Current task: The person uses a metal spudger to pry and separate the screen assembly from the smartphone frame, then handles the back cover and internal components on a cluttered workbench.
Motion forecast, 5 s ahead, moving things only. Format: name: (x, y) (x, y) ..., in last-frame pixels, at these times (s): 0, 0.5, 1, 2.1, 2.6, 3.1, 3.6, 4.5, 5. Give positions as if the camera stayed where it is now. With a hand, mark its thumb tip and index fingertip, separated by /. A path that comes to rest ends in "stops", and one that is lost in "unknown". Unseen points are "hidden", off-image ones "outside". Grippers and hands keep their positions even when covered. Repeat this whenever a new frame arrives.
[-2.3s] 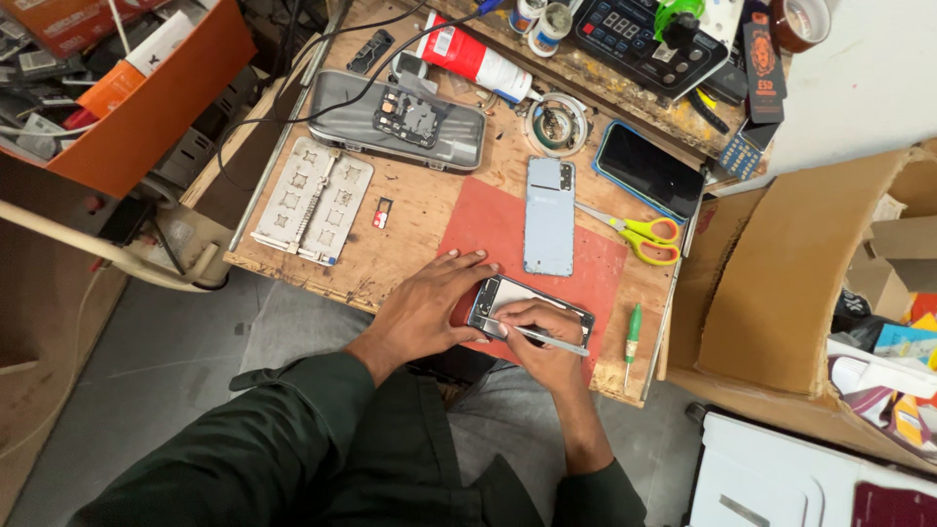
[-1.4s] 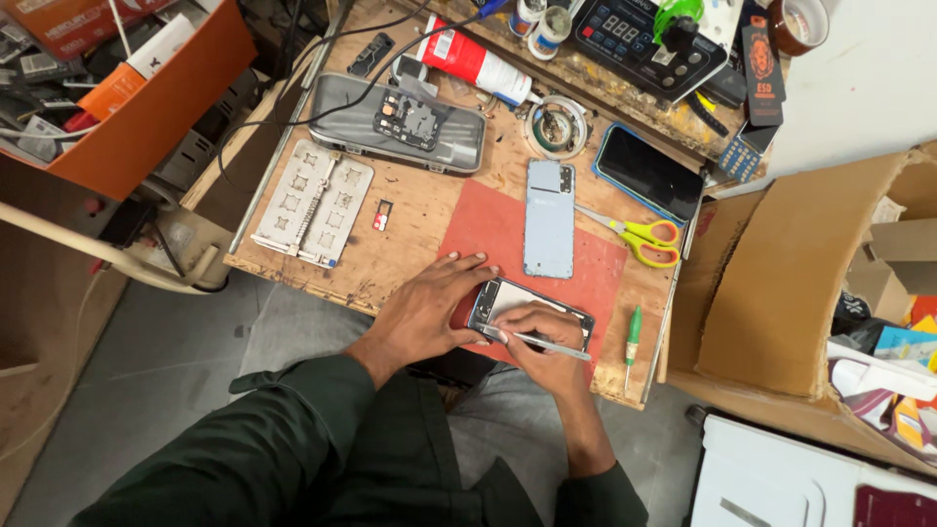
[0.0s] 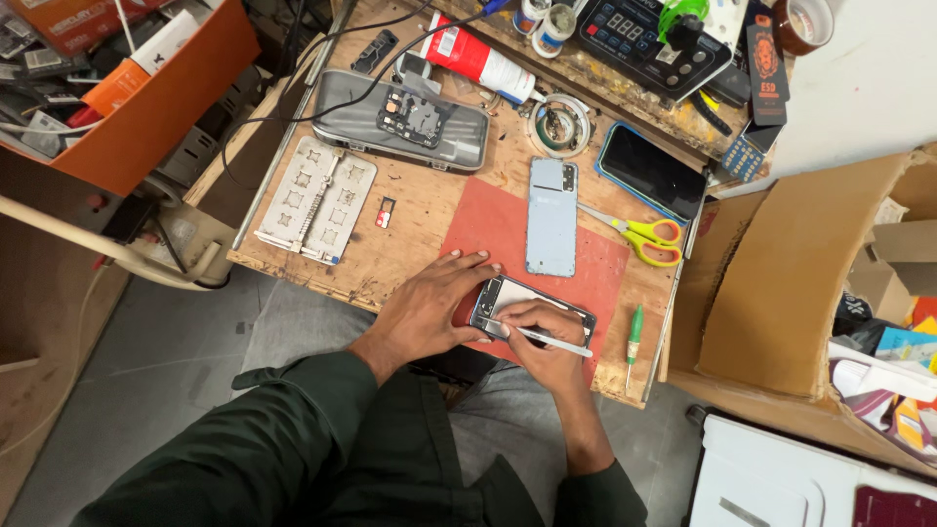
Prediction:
metal tweezers (prying tool): (540, 338) (540, 342) (542, 341) (539, 339) (540, 338) (537, 337) (539, 347) (540, 343) (570, 336)
left hand: (482, 342)/(496, 269) (481, 342)/(497, 268) (482, 342)/(496, 275) (480, 342)/(497, 268) (481, 343)/(496, 270) (480, 342)/(495, 272) (479, 341)/(495, 278) (477, 342)/(492, 300) (475, 339)/(473, 335)
right hand: (505, 326)/(508, 324) (503, 329)/(509, 330) (505, 329)/(507, 327) (503, 327)/(505, 328) (507, 324)/(509, 322) (503, 325)/(507, 325) (497, 333)/(501, 333) (505, 330)/(508, 331) (536, 329)/(538, 331)

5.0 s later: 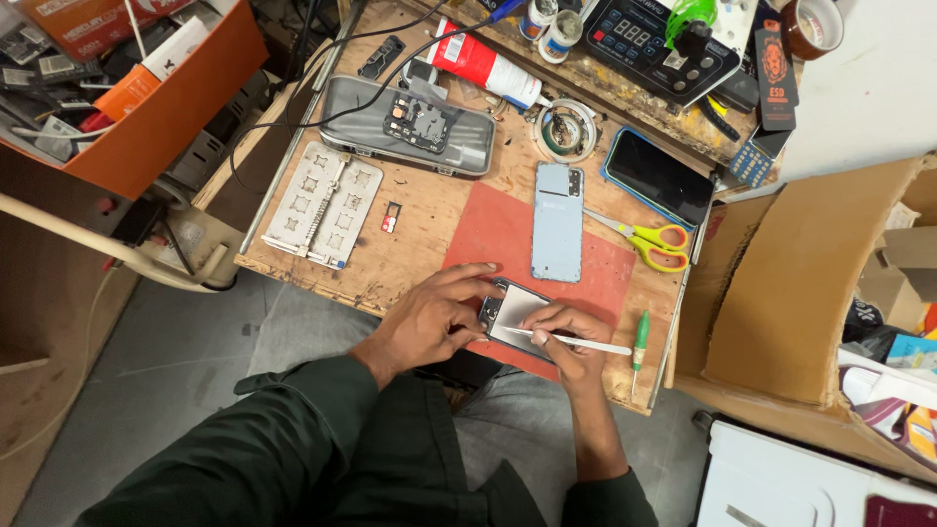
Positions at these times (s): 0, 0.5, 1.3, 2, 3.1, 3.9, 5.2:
metal tweezers (prying tool): (572, 340) (546, 341) (541, 347) (560, 333) (598, 356) (551, 348) (560, 342)
left hand: (478, 342)/(475, 338) (484, 359)/(498, 286) (480, 349)/(501, 276) (478, 344)/(501, 290) stops
right hand: (539, 332)/(540, 335) (509, 333)/(511, 328) (502, 343)/(501, 334) (518, 341)/(517, 338) (559, 350)/(554, 348) (514, 340)/(512, 341) (518, 338)/(521, 340)

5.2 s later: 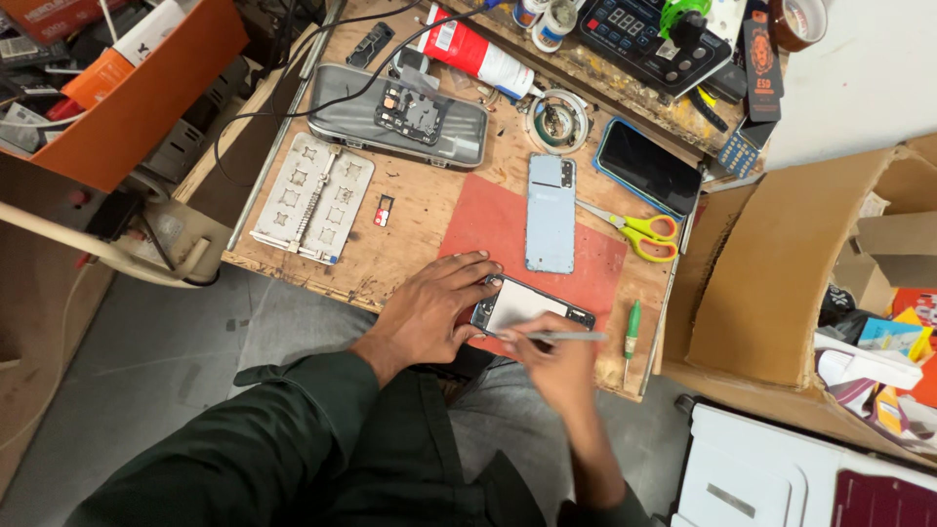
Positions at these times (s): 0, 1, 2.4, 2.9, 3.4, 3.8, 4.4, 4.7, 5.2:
opened smartphone frame: (531, 318) (532, 318) (532, 322) (544, 334) (539, 376) (633, 474) (547, 347) (526, 329) (520, 322)
metal tweezers (prying tool): (553, 335) (596, 336) hidden hidden (607, 371) (588, 385) (564, 403) (584, 387) (617, 360)
left hand: (475, 335)/(494, 288) (476, 336)/(495, 286) (474, 331)/(505, 279) (531, 362)/(529, 275) (507, 301)/(472, 212) (512, 390)/(524, 307) (511, 351)/(507, 323) (494, 331)/(492, 290) (477, 369)/(480, 274)
right hand: (512, 332)/(515, 334) (562, 343)/(566, 342) (536, 330)/(557, 296) (555, 341)/(577, 349) (555, 381)/(577, 379) (619, 419)/(630, 391) (554, 367)/(551, 365) (588, 395)/(572, 389) (594, 340)/(598, 335)

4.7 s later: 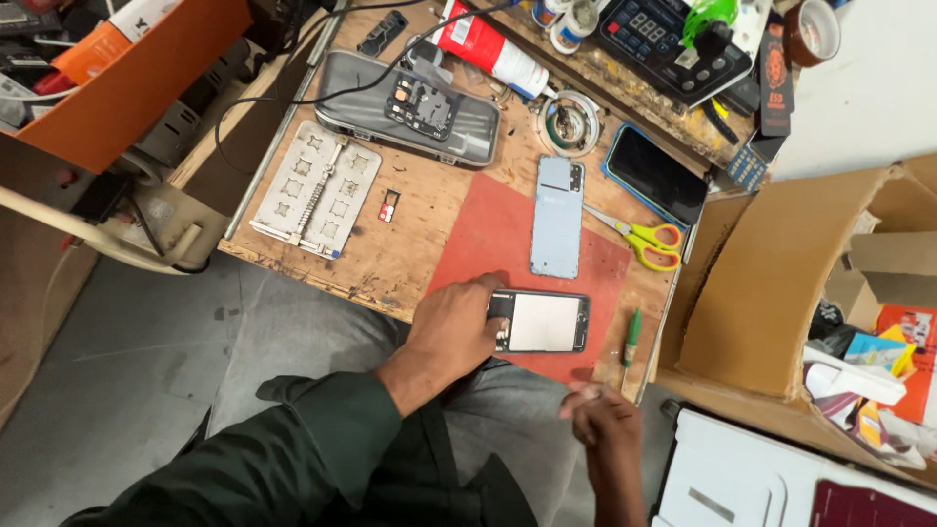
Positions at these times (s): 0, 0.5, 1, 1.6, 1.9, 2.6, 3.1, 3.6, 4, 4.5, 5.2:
metal tweezers (prying tool): (585, 381) (620, 356) (528, 331) (524, 333) (550, 333) (578, 331) (613, 338) (583, 331) (548, 332) (550, 352) (574, 354)
left hand: (501, 324)/(500, 282) (482, 361)/(490, 265) (477, 356)/(483, 272) (486, 350)/(484, 273) (487, 357)/(484, 270) (486, 344)/(487, 267) stops
right hand: (588, 388)/(572, 382) (598, 335)/(602, 330) (509, 311)/(514, 307) (504, 309)/(511, 308) (528, 305)/(532, 302) (550, 304)/(550, 299) (593, 305)/(597, 310) (566, 298)/(570, 300) (531, 307)/(537, 304) (544, 316)/(555, 315) (572, 315)/(577, 315)

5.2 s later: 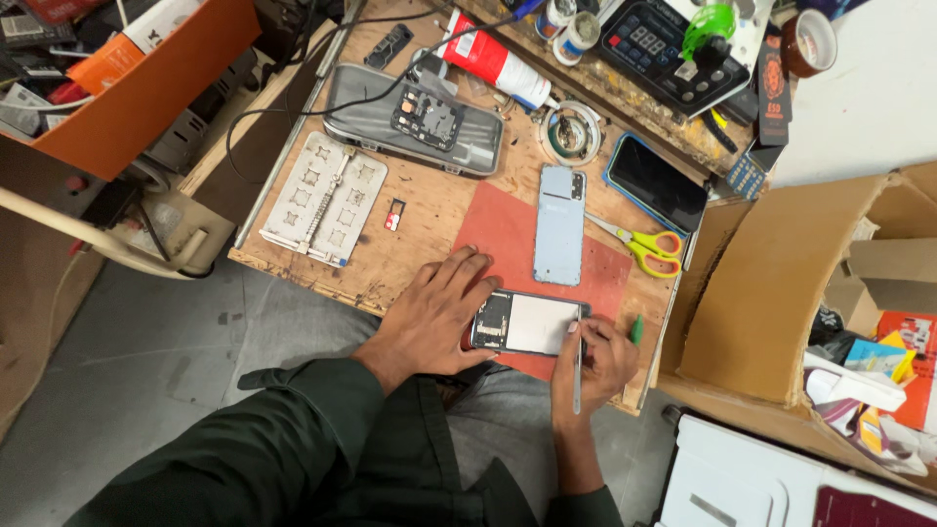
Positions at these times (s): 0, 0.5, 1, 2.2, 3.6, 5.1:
metal tweezers (prying tool): (577, 363) (558, 361) (542, 358) (548, 365) (538, 338) (532, 334)
right hand: (574, 325)/(579, 326) (552, 331)/(557, 328) (536, 327)/(543, 323) (545, 326)/(550, 325) (506, 316)/(514, 302) (505, 304)/(510, 300)

